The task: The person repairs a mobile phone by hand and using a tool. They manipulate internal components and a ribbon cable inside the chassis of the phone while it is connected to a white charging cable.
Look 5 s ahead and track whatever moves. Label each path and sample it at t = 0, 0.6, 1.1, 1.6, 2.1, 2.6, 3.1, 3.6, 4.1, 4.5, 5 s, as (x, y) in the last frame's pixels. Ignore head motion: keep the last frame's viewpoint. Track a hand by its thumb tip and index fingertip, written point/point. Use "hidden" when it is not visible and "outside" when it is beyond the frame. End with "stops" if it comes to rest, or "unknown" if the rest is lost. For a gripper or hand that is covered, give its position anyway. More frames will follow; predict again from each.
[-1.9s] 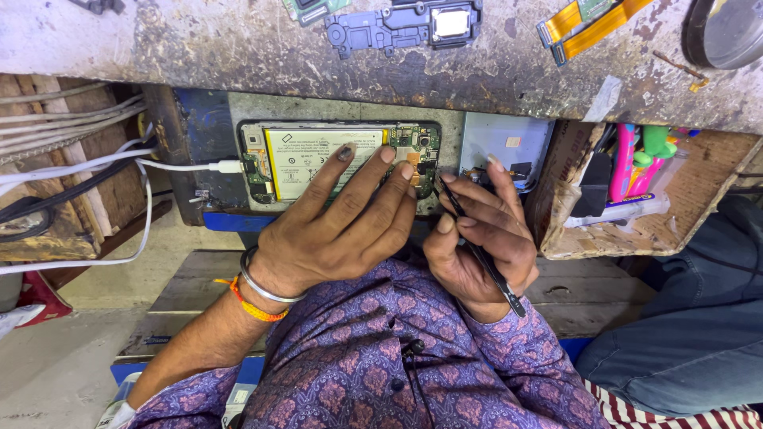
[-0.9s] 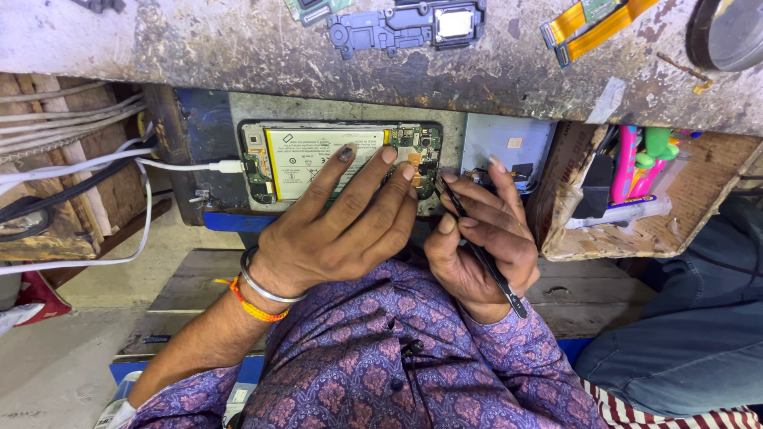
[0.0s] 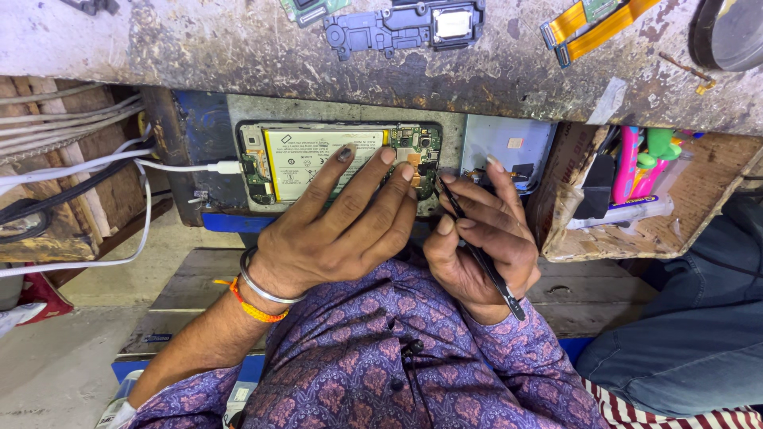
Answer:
black tweezers: (482, 257) (481, 257) (482, 257) (479, 258) (479, 259) (481, 257) (481, 257) (490, 267) (444, 353) (271, 239) (326, 243)
left hand: (403, 211)/(407, 192) (403, 210)/(407, 191) (402, 210)/(406, 192) (402, 209)/(405, 192) (402, 211)/(405, 192) (402, 211)/(405, 192) (402, 211)/(405, 192) (418, 247)/(408, 208) (410, 308)/(416, 287) (344, 247)/(344, 210) (390, 214)/(365, 200)
right hand: (439, 216)/(479, 223) (439, 214)/(481, 222) (440, 215)/(483, 226) (436, 216)/(475, 223) (437, 217)/(479, 224) (439, 216)/(479, 223) (441, 213)/(480, 223) (458, 244)/(483, 232) (414, 366)/(450, 318) outside outside

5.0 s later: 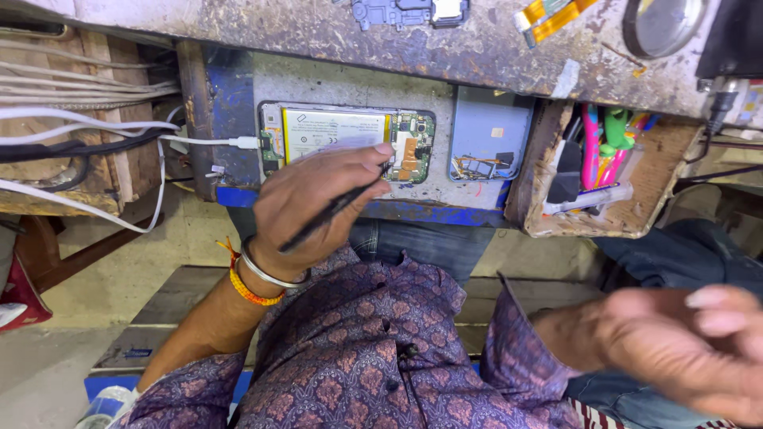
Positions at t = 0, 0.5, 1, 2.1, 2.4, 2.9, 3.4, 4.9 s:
black tweezers: (334, 207) (368, 230) (354, 247) stops
green-handled soldering iron: hidden (504, 250) (473, 259) (470, 256) stops
left hand: (389, 185)/(368, 169) (399, 203)/(397, 186) (392, 202)/(393, 188) (401, 195)/(389, 185) stops
right hand: outside/(746, 324) (489, 257)/(513, 230) (447, 229)/(482, 239) (443, 220)/(467, 238) (442, 221)/(466, 238) (444, 222)/(468, 237) (443, 219)/(467, 235) (445, 221)/(471, 231)

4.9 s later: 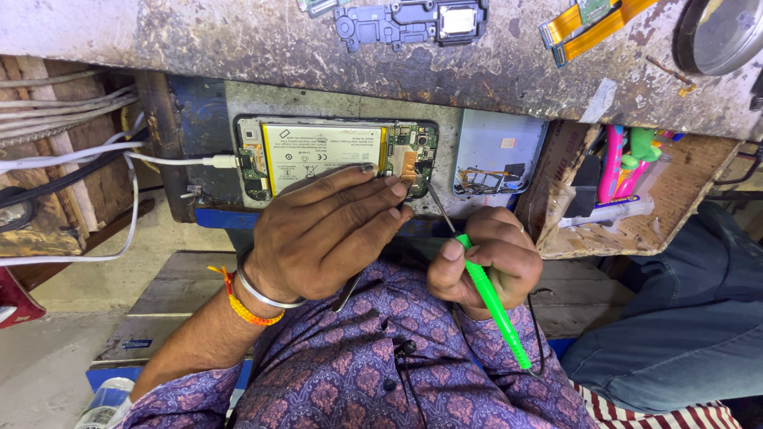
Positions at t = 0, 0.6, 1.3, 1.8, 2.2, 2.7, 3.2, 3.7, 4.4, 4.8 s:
right hand: (450, 242)/(478, 252) (471, 259)/(500, 249) (452, 253)/(467, 244) (449, 248)/(463, 242) (447, 248)/(462, 242) (448, 249)/(463, 243) (449, 251)/(464, 243) (453, 253)/(466, 246) (447, 250)/(461, 242) (446, 252)/(461, 242)

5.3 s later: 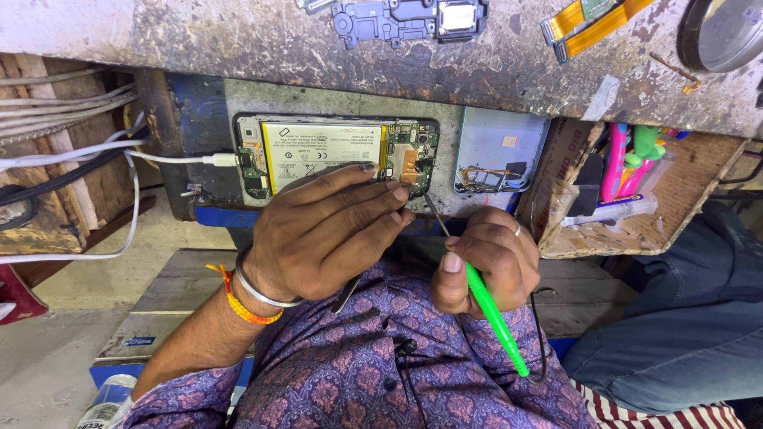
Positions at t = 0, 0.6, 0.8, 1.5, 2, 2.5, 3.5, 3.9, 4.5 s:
black tweezers: (352, 286) (340, 253) (301, 245) (319, 245) (317, 245) (303, 266) (446, 312) (480, 331) (434, 251)
green-handled soldering iron: (477, 285) (505, 295) (523, 328) outside outside outside hidden hidden hidden
left hand: (400, 230)/(395, 218) (394, 222)/(376, 221) (371, 215)/(332, 207) (387, 227)/(349, 208) (379, 227)/(348, 201) (366, 259)/(332, 226) (406, 285)/(407, 269) (399, 291)/(417, 272) (330, 192)/(338, 170)
right hand: (450, 249)/(462, 240) (474, 266)/(512, 256) (519, 330)/(517, 284) outside outside outside/(665, 266) (422, 366)/(432, 270) (455, 342)/(442, 282) (420, 236)/(424, 230)

